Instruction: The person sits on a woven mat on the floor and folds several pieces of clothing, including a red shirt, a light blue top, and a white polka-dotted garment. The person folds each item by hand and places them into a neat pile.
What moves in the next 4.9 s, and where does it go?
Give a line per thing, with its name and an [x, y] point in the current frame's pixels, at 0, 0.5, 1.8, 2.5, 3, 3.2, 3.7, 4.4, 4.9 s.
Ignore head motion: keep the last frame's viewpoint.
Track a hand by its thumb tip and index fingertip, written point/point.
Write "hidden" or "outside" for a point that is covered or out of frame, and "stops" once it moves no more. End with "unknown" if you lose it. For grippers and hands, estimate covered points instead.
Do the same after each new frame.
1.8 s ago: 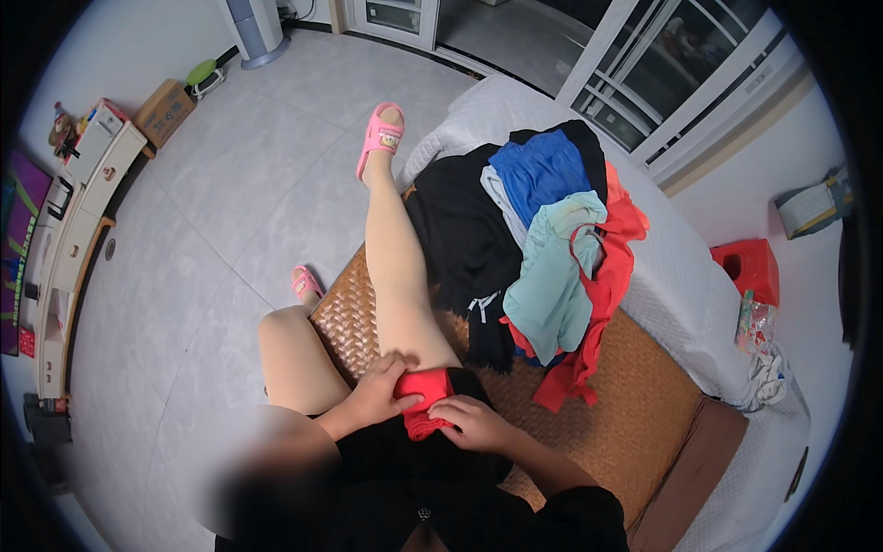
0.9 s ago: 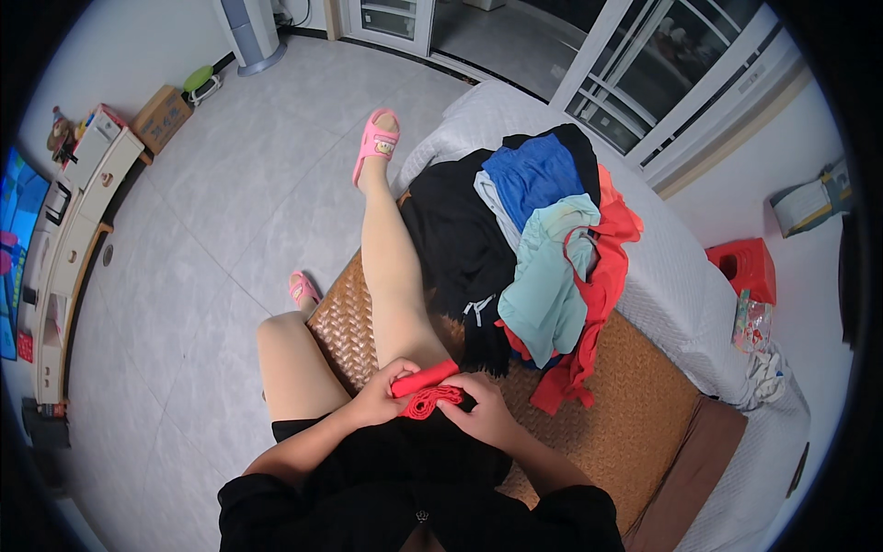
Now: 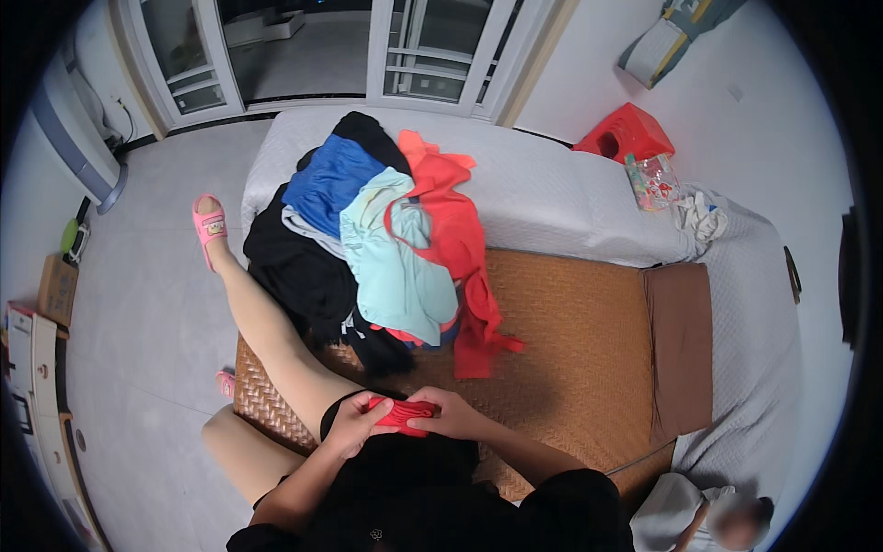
small folded red garment: [403, 415] [521, 283] hidden [513, 259] stops
red camisole top: [462, 262] [462, 262] [487, 193] [226, 413] [199, 388] [202, 391] [251, 379] [220, 294] [313, 394]
left hand: [388, 402]/[393, 399] [371, 395]/[372, 391] [353, 393]/[347, 355] [205, 454]/[178, 405] [224, 426]/[222, 376] [240, 407]/[227, 350] [221, 409]/[231, 356] [183, 371]/[192, 338] [255, 364]/[287, 351]
right hand: [413, 423]/[409, 406] [521, 284]/[519, 290] [493, 249]/[499, 245] [277, 379]/[269, 336] [233, 354]/[220, 305] [232, 345]/[221, 318] [351, 388]/[317, 372] [261, 302]/[269, 245] [347, 399]/[339, 359]

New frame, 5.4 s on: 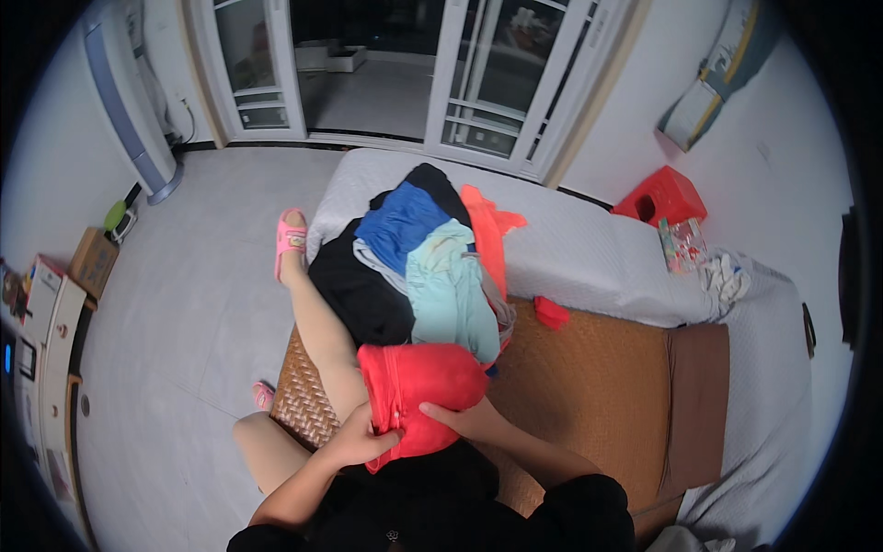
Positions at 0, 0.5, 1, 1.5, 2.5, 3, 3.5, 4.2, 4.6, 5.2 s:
red camisole top: [418, 393] [449, 395] [500, 402] [539, 397] [555, 362] [562, 344] stops
mint green T-shirt: [450, 293] [450, 293] [450, 293] [450, 293] [450, 293] [450, 293] [442, 295] [285, 449] [294, 436] [294, 433]
royal blue shorts: [403, 224] [403, 224] [403, 224] [403, 224] [403, 224] [403, 224] [403, 224] [404, 228] [398, 225] [414, 111]
pale blue polka-dot top: [375, 262] [375, 262] [375, 262] [375, 262] [375, 262] [375, 262] [375, 262] [375, 262] [417, 266] [410, 232]
large black garment: [359, 290] [359, 290] [359, 290] [359, 290] [359, 290] [359, 290] [359, 290] [359, 290] [359, 290] [370, 241]
left hand: [405, 434]/[410, 400] [440, 421]/[436, 391] [463, 427]/[481, 406] [518, 395]/[520, 370] [390, 418]/[394, 412] [383, 423]/[385, 413] [337, 412]/[337, 393] [265, 435]/[276, 413] [259, 441]/[267, 422] [272, 431]/[285, 421]
right hand: [424, 410]/[428, 373] [446, 419]/[452, 384] [509, 435]/[484, 411] [529, 405]/[527, 398] [555, 354]/[552, 357] [495, 333]/[498, 329] [413, 279]/[414, 277] [409, 254]/[449, 220] [416, 262]/[435, 236] [423, 166]/[452, 142]

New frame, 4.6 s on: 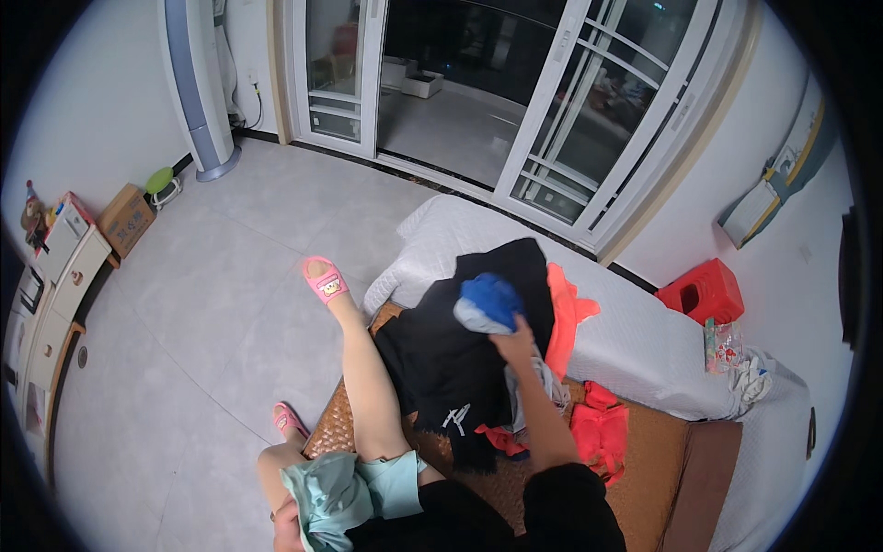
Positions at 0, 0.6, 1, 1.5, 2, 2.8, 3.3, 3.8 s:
mint green T-shirt: [345, 494] [339, 488] [329, 487] [340, 488] [340, 495] [347, 482] [382, 458] [390, 368]
royal blue shorts: [491, 298] [554, 196] [514, 266] stops
coral orange garment: [566, 313] [566, 313] [566, 313] [561, 327] [574, 360] [525, 375] outside outside
pale blue polka-dot top: [504, 345] [532, 327] [525, 345] stops
large black garment: [448, 352] [473, 315] [459, 322] [449, 331] stops
left hand: [303, 493]/[313, 472] [314, 480]/[329, 471] [307, 491]/[313, 480] [318, 486]/[335, 478] [320, 489]/[334, 480] [328, 465]/[347, 450] [332, 445]/[328, 415] [103, 117]/[140, 112]
right hand: [492, 333]/[513, 309] [526, 240]/[556, 221] [558, 315]/[574, 305] [521, 338]/[512, 334] [601, 362]/[588, 356] [512, 331]/[517, 296] [394, 404]/[353, 390] [462, 289]/[463, 262]

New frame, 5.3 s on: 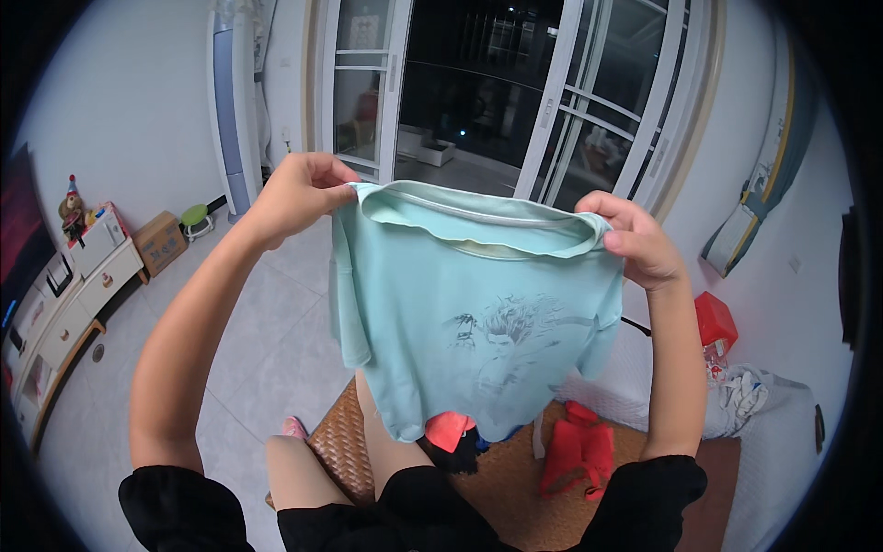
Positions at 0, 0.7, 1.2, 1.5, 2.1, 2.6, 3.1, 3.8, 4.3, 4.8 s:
mint green T-shirt: [476, 310] [481, 281] [529, 288] [510, 302] [465, 448] [341, 464] [398, 482] [397, 491] [393, 489] [513, 549]
royal blue shorts: [473, 274] [473, 274] [473, 274] [473, 274] [473, 274] [473, 274] [473, 274] [473, 274] [530, 300] [440, 420]
coral orange garment: [447, 429] [447, 429] [447, 429] [447, 429] [447, 429] [447, 429] [486, 335] [456, 345] stops
left hand: [349, 195]/[351, 189] [380, 166]/[378, 156] [453, 155]/[440, 158] [435, 187]/[449, 175] [499, 404]/[526, 364] [324, 390]/[321, 377] [389, 439]/[394, 436] [385, 439]/[391, 436] [377, 435]/[381, 429] [444, 414]/[449, 393]
right hand: [599, 227]/[582, 224] [640, 186]/[630, 190] [661, 193]/[648, 194] [631, 228]/[619, 225] [485, 400]/[497, 386] [396, 515]/[385, 491] [486, 339]/[496, 338] [451, 368]/[452, 363] [581, 280]/[572, 268] [445, 464]/[468, 398]

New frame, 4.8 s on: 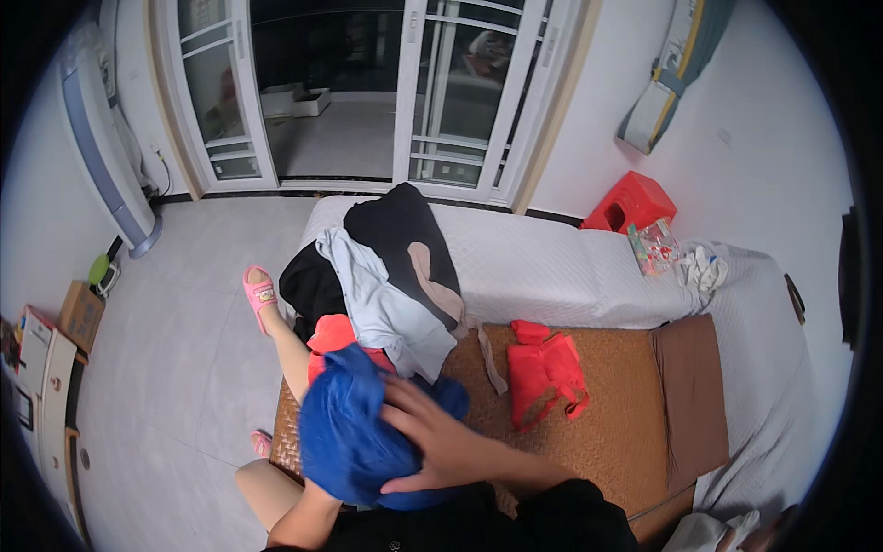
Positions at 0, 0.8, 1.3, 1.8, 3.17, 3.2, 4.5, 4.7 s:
mint green T-shirt: [529, 500] [672, 477] [690, 389] stops
royal blue shorts: [362, 425] [687, 487] [687, 432] stops
coral orange garment: [334, 341] [334, 341] [352, 381] [380, 280] [373, 287] [374, 285] [345, 474] [484, 327]
blue patterned underpants: hidden hidden hidden hidden [486, 363] [502, 370] [696, 432] [696, 432]
left hand: [358, 423]/[363, 386] [348, 460]/[352, 450] [344, 475]/[348, 465] [330, 452]/[335, 447] [373, 370]/[356, 334] [374, 372]/[357, 336] [326, 468]/[315, 443] [313, 458]/[310, 439]
right hand: [385, 475]/[374, 401] [706, 435]/[718, 420] [370, 366]/[366, 343] [405, 234]/[412, 226] [499, 343]/[491, 332] [517, 352]/[510, 337] [356, 472]/[338, 457] [538, 301]/[531, 265]

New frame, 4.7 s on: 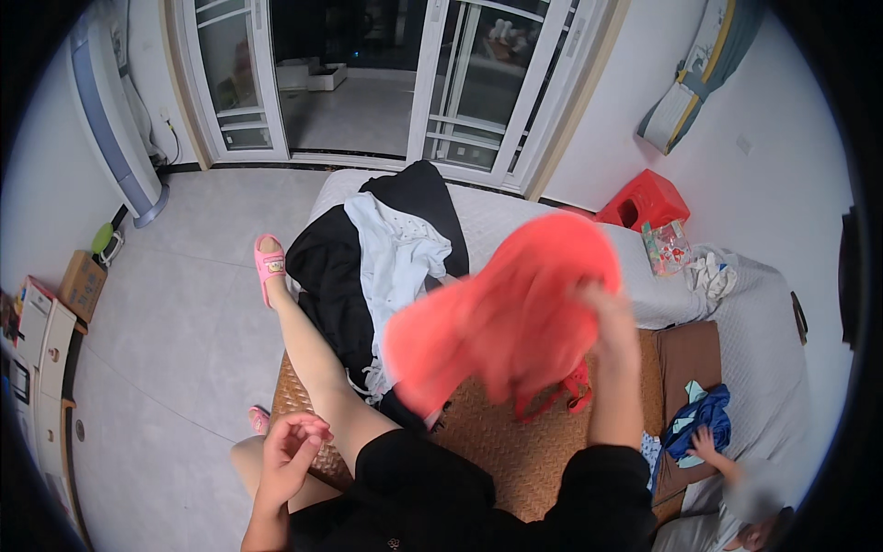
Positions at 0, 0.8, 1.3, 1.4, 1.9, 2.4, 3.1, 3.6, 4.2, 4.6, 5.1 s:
coral orange garment: [510, 315] [527, 261] stops
pale blue polka-dot top: [397, 262] [352, 321] [355, 418] [354, 420] [352, 417] [250, 276] [333, 371] [363, 415] [319, 392] [316, 374] [225, 225]
left hand: [318, 440]/[317, 419] [312, 403]/[315, 393] [387, 469]/[381, 459] [364, 456]/[354, 447] [315, 448]/[315, 437] [49, 270]/[42, 245] [235, 358]/[246, 372] [446, 483]/[437, 490] [243, 371]/[254, 363] [231, 366]/[232, 356] [389, 439]/[386, 429]
right hand: [571, 293]/[565, 254] [345, 449]/[343, 444] [378, 431]/[378, 428] [385, 418]/[386, 417] [380, 446]/[375, 436] [443, 133]/[424, 124] [414, 318]/[408, 282] [296, 355]/[288, 353] [354, 387]/[351, 390] [317, 358]/[305, 362] unknown

